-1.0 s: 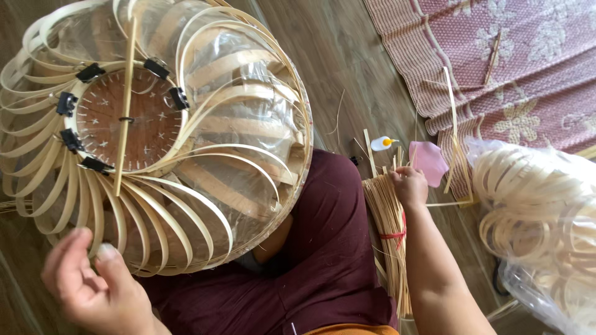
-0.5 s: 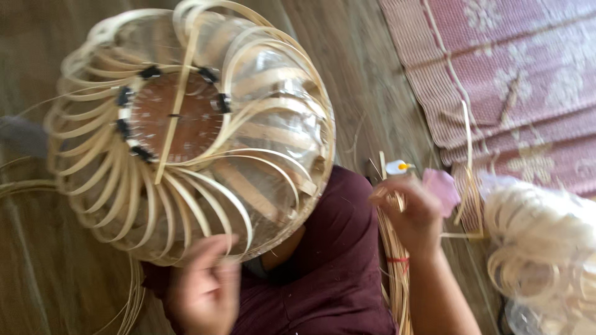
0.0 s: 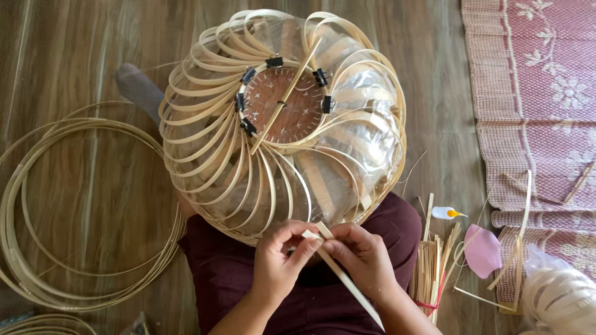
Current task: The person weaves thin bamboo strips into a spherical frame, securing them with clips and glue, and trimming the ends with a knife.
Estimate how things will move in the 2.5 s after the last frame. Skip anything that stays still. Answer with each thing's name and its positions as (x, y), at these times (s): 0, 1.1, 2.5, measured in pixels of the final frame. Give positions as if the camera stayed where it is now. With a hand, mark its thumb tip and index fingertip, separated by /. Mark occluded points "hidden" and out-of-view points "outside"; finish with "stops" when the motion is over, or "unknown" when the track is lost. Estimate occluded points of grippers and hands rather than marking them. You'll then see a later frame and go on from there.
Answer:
pair of thin bamboo strips: (346, 280) (336, 270) (339, 277)
left hand: (318, 238)/(316, 229) (289, 219)/(287, 218) (262, 231)/(256, 226)
right hand: (326, 243)/(324, 237) (419, 255)/(425, 255) (420, 252)/(428, 254)

